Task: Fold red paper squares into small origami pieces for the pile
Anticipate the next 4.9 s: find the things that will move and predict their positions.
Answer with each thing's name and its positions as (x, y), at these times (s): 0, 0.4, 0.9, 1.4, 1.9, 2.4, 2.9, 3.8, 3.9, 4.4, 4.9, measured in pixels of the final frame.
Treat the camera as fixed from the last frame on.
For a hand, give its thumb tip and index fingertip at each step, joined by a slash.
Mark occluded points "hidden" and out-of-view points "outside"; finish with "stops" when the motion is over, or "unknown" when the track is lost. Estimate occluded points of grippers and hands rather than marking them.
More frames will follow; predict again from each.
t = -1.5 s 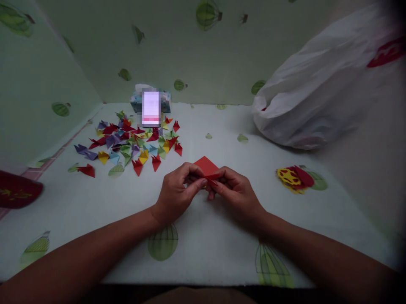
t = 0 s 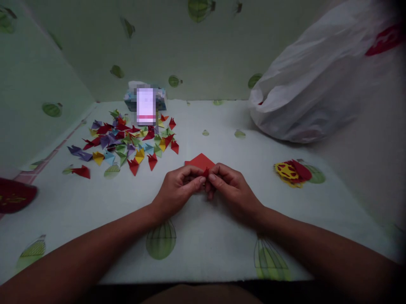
small folded red origami piece: (206, 173) (206, 174) (205, 173) (204, 173) (203, 174) (203, 173) (204, 174) (207, 182) (204, 183) (209, 180) (208, 181)
left hand: (206, 179)/(205, 179) (208, 179)/(206, 181) (206, 176)/(203, 181) (204, 174)/(200, 181) (207, 178)/(200, 177) (206, 177)/(200, 176) (207, 178)/(201, 178) (211, 190)/(203, 191) (210, 192)/(201, 192) (211, 185)/(203, 187) (208, 178)/(203, 185)
right hand: (207, 174)/(210, 184) (206, 174)/(212, 184) (201, 183)/(211, 183) (202, 180)/(208, 182) (207, 180)/(208, 186) (205, 179)/(209, 182) (207, 177)/(211, 184) (207, 176)/(211, 188) (202, 184)/(212, 190) (210, 169)/(217, 186) (208, 174)/(216, 190)

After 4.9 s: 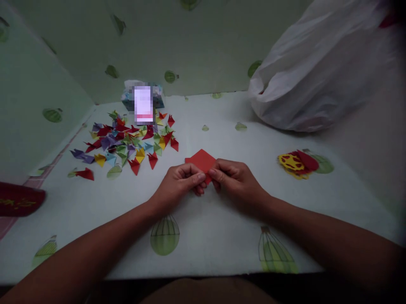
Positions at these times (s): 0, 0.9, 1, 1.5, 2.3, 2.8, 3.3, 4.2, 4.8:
small folded red origami piece: (208, 177) (206, 180) (207, 181) (206, 179) (205, 177) (208, 171) (176, 192) (180, 168) (179, 169)
left hand: (208, 174)/(203, 181) (209, 177)/(202, 192) (208, 178)/(204, 192) (206, 184)/(202, 193) (208, 186)/(199, 194) (210, 173)/(209, 184) (178, 196)/(173, 214) (181, 170)/(175, 165) (181, 172)/(174, 170)
right hand: (208, 170)/(217, 186) (207, 174)/(216, 193) (207, 173)/(214, 193) (208, 180)/(218, 196) (206, 176)/(215, 190) (205, 167)/(213, 178) (175, 190)/(183, 202) (180, 170)/(186, 174) (182, 174)/(185, 172)

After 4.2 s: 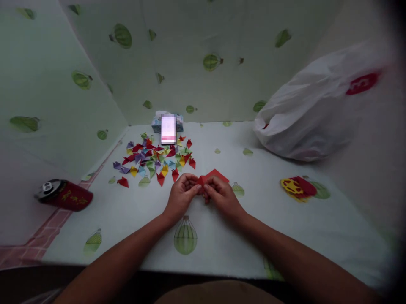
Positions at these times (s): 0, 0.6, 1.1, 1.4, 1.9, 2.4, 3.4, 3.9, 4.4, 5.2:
left hand: (204, 185)/(197, 181) (202, 187)/(197, 184) (202, 190)/(200, 189) (201, 191)/(200, 187) (201, 191)/(199, 187) (202, 192)/(200, 191) (202, 193)/(203, 194) (203, 193)/(205, 194) (203, 192)/(203, 191) (203, 191)/(203, 190)

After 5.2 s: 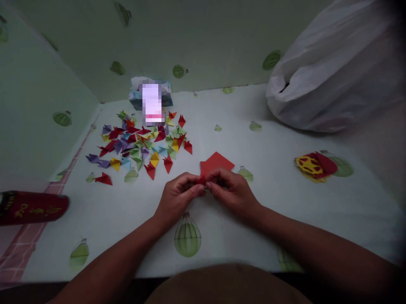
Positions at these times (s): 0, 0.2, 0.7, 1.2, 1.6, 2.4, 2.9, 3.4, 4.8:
left hand: (204, 186)/(203, 184) (202, 182)/(201, 189) (204, 183)/(204, 192) (206, 186)/(205, 192) (204, 186)/(205, 193) (203, 191)/(210, 190) stops
right hand: (207, 183)/(208, 186) (208, 181)/(208, 184) (207, 185)/(204, 183) (211, 183)/(209, 190) (212, 185)/(210, 194) (213, 190)/(210, 196) (212, 194)/(208, 197) (213, 198)/(209, 199) (209, 193)/(209, 197)

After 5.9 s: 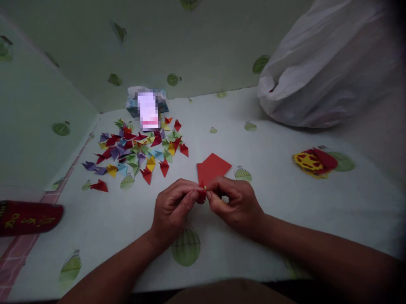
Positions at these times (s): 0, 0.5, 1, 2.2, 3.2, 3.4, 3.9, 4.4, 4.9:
small folded red origami piece: (202, 192) (201, 192) (199, 189) (198, 186) (198, 186) (193, 181) (176, 171) (123, 189) (122, 185)
left hand: (198, 191)/(207, 194) (197, 188)/(202, 194) (197, 186)/(200, 190) (198, 190)/(195, 186) (198, 188)/(195, 185) (193, 184)/(189, 181) (173, 171)/(174, 169) (117, 193)/(123, 189) (118, 188)/(123, 187)
right hand: (209, 191)/(210, 203) (207, 190)/(205, 198) (206, 189)/(204, 198) (206, 183)/(207, 191) (204, 183)/(204, 187) (205, 181)/(205, 185) (206, 179)/(208, 185) (203, 189)/(205, 191) (214, 173)/(216, 173)

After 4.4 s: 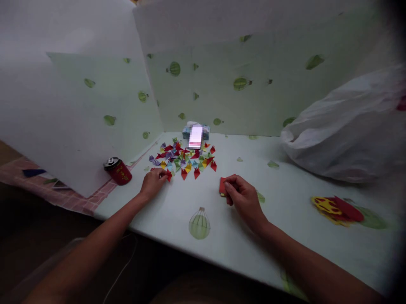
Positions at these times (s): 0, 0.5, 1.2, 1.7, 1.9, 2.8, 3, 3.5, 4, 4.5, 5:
red paper square: (224, 184) (224, 184) (224, 184) (231, 182) (230, 182) (232, 182) (232, 182) (237, 182) (229, 188) (229, 186) (231, 188)
left hand: (165, 176)/(169, 176) (164, 175)/(166, 176) (177, 170)/(180, 168) (213, 177)/(216, 179) (213, 176)/(217, 178) (220, 186)/(228, 178) (220, 187)/(227, 178) (219, 184)/(225, 176) (227, 185)/(221, 190) (225, 184)/(219, 184) (225, 187)/(224, 185)
right hand: (223, 182)/(224, 186) (233, 175)/(234, 178) (241, 183)/(239, 184) (237, 185)/(239, 191) (235, 190)/(238, 191) (236, 189)/(237, 194) (237, 189)/(237, 197) (248, 178)/(246, 182) (239, 180)/(240, 187) (235, 184)/(241, 191) (234, 188)/(234, 186)

